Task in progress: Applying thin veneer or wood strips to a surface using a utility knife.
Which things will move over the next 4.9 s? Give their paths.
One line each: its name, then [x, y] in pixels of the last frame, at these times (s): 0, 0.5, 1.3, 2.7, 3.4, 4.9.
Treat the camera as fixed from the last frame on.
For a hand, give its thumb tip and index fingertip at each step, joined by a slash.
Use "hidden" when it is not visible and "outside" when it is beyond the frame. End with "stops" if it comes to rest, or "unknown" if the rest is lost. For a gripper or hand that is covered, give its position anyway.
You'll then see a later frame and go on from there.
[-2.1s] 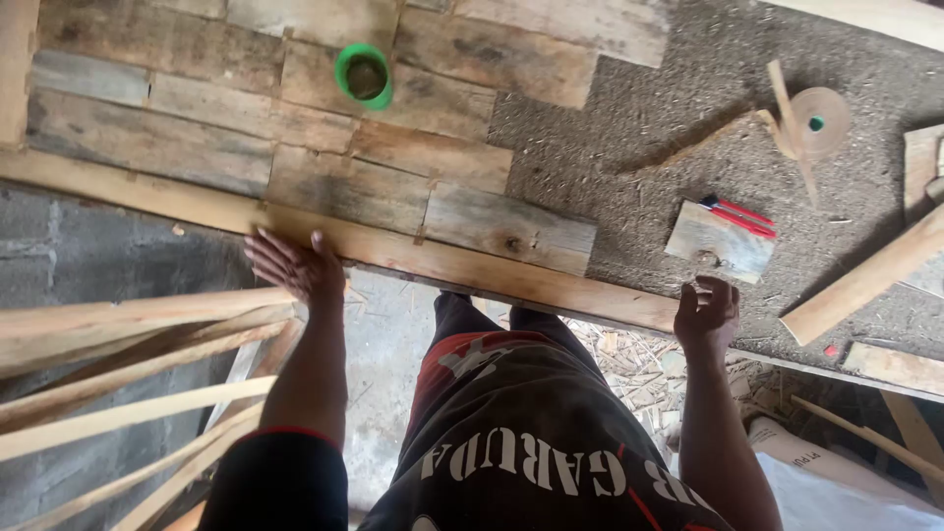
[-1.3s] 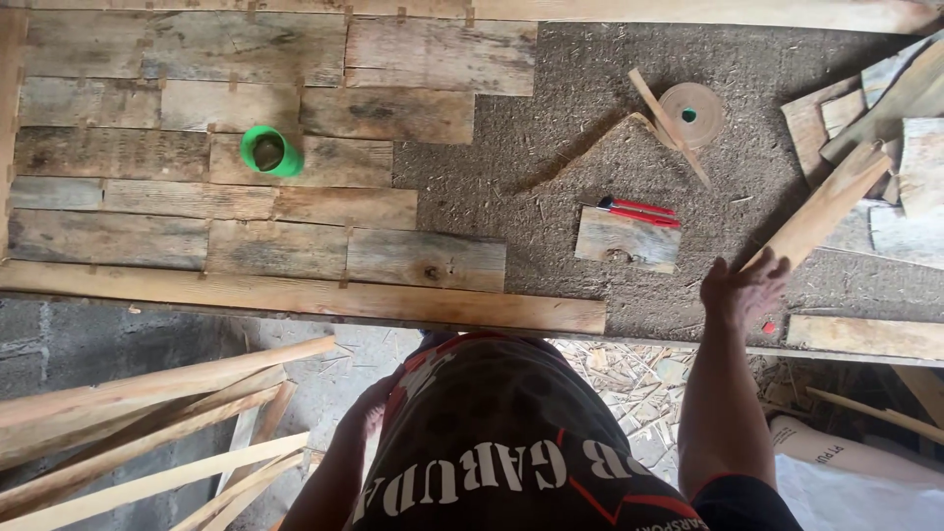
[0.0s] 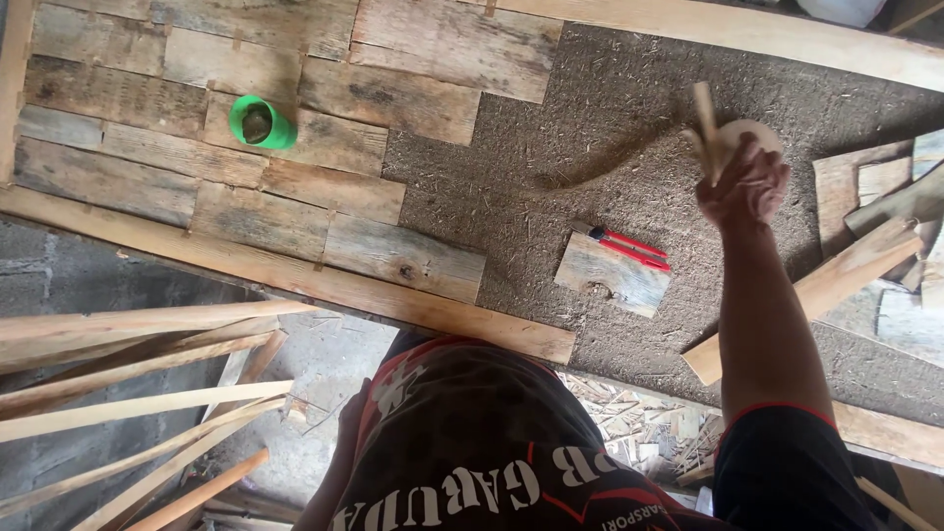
roll of brown paper tape: [745, 152] [783, 148] stops
thin narrow wood sliver: [708, 125] [762, 143] stops
straight light wooden slat: [808, 295] [808, 295] [808, 295] [810, 322] [806, 327] [792, 331]
left hand: [372, 392]/[372, 380] [371, 389]/[369, 374] [371, 389]/[366, 367] [375, 361]/[377, 381] [362, 362]/[382, 376] [437, 361]/[428, 371]
right hand: [710, 186]/[748, 139] [676, 210]/[687, 198] [642, 263]/[662, 223] [753, 309]/[829, 335] [764, 322]/[802, 348] unknown

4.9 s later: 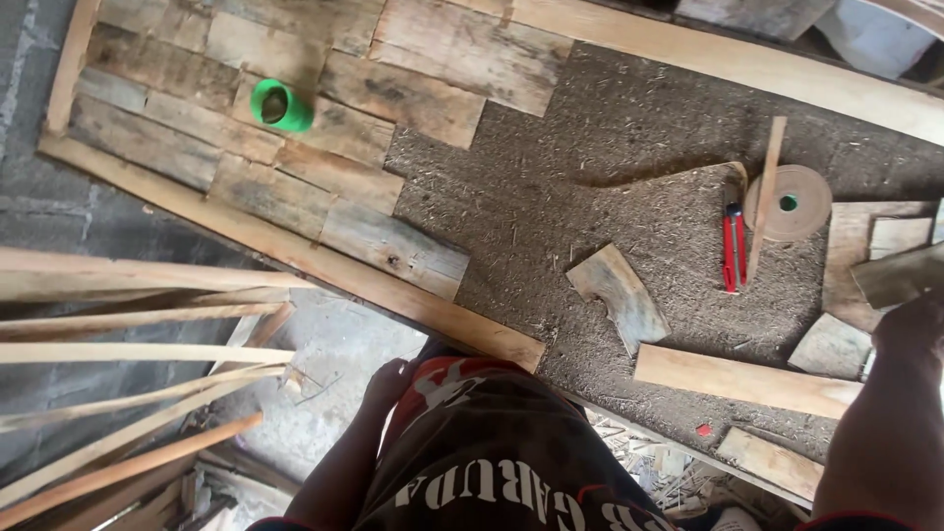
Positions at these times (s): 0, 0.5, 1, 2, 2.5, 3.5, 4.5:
long weathered veneer strip: hidden hidden hidden [446, 209] [486, 219] [506, 196] [498, 189]
left hand: [416, 360]/[407, 367] [423, 359]/[418, 358] [446, 371]/[486, 309] [333, 215]/[355, 198] [376, 196]/[381, 185] [372, 189]/[387, 174] [369, 190]/[389, 166]

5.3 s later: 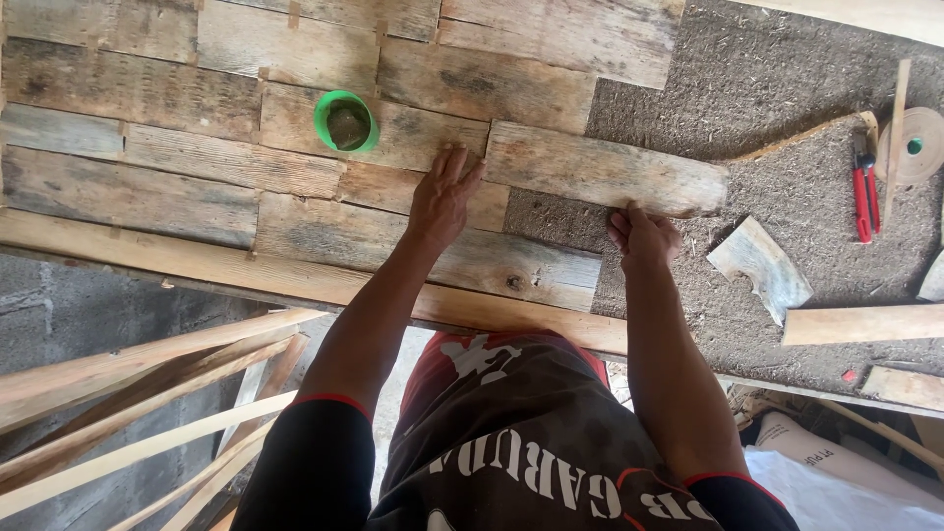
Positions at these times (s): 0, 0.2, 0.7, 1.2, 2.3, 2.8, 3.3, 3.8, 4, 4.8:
long weathered veneer strip: [608, 168] [605, 168] [605, 168] [604, 170] [603, 170] [606, 170] [606, 170] [605, 170] [606, 171] [693, 135]
right hand: [634, 204]/[632, 210] [632, 203]/[632, 210] [631, 202]/[630, 209] [710, 200]/[706, 207] [733, 201]/[733, 195] [720, 204]/[725, 198] [720, 204]/[724, 198] [742, 204]/[734, 196] [739, 208]/[734, 199] [799, 148]/[804, 148]

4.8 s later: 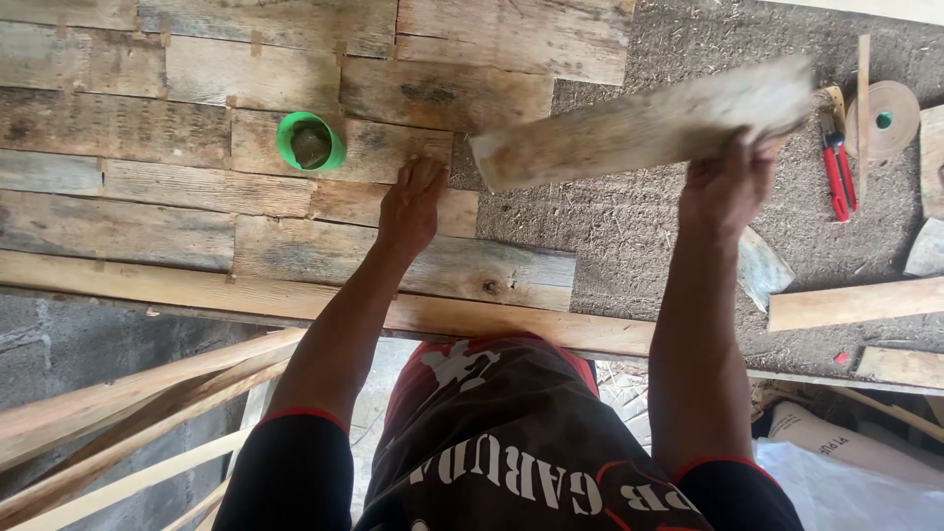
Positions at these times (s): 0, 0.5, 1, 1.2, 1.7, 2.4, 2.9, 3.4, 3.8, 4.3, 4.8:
long weathered veneer strip: [643, 127] [611, 176] [573, 182] [572, 181] [568, 177] [568, 175] [566, 174] [571, 173] [538, 126] [560, 159] [526, 176]
left hand: [426, 200]/[445, 170] [431, 200]/[442, 171] [430, 205]/[441, 173] [426, 205]/[442, 173] [428, 204]/[445, 172] [429, 204]/[446, 176] [428, 205]/[445, 178] [427, 204]/[438, 176] [456, 184]/[450, 166] [534, 152]/[531, 130] [562, 155]/[555, 144]
right hand: [746, 133]/[751, 132] [533, 108]/[527, 113] [482, 150]/[485, 139] [493, 140]/[490, 129] [563, 215]/[558, 156] [564, 211]/[556, 156] [564, 211]/[555, 155] [569, 210]/[563, 145] [559, 211]/[606, 129] [670, 225]/[708, 205] [771, 295]/[819, 314]

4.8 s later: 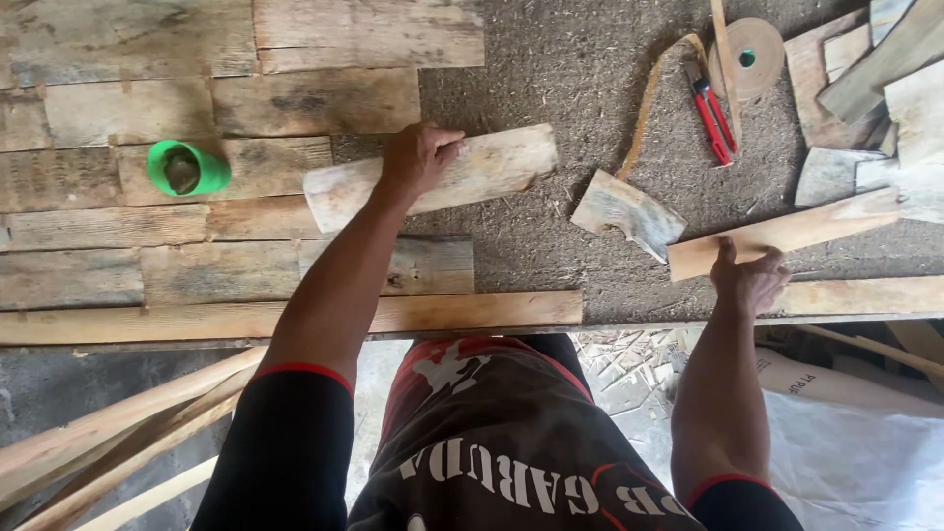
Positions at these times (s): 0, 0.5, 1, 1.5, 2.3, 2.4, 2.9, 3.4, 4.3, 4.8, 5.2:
straight light wooden slat: [785, 235] [789, 234] [818, 249] [571, 151] [524, 169] stops
left hand: [464, 146]/[458, 136] [461, 145]/[460, 128] [524, 179]/[507, 148] [512, 175]/[505, 146] [494, 174]/[509, 141] [488, 173]/[510, 139] [495, 173]/[509, 139] [492, 171]/[507, 139] [514, 181]/[505, 141] [528, 207]/[508, 145] [529, 206]/[512, 139]
right hand: [718, 244]/[772, 255] [724, 242]/[796, 263] [735, 261]/[798, 279] [552, 257]/[581, 203] [510, 248]/[540, 197] stops

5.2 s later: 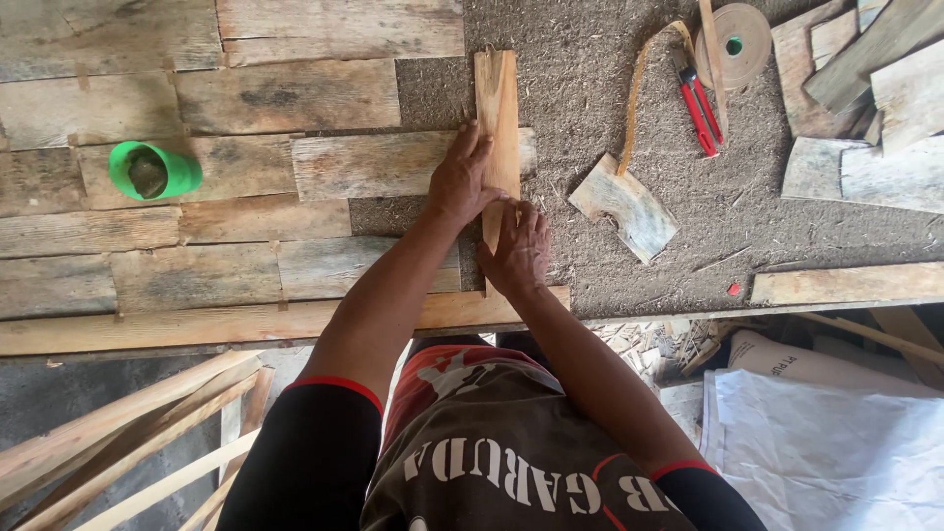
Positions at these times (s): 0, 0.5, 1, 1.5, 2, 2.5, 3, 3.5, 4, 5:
red utility knife: [699, 111] [699, 111] [699, 111] [687, 85] [687, 92] [656, 139] [519, 154] [505, 160] [503, 182] [512, 218]
left hand: [508, 201]/[488, 133] [508, 200]/[488, 133] [502, 197]/[485, 132] [501, 201]/[486, 139] [501, 199]/[498, 133] [490, 182]/[498, 136] [488, 188]/[501, 136] [482, 168]/[502, 130] [490, 170]/[496, 135] [502, 203]/[495, 142]
right hand: [484, 249]/[512, 198] [485, 249]/[514, 197] [488, 244]/[512, 200] [689, 133]/[695, 99] [684, 128]/[706, 108] [647, 170]/[665, 133] [537, 199]/[534, 148] [530, 194]/[523, 154] [526, 210]/[518, 175] [534, 249]/[522, 218]

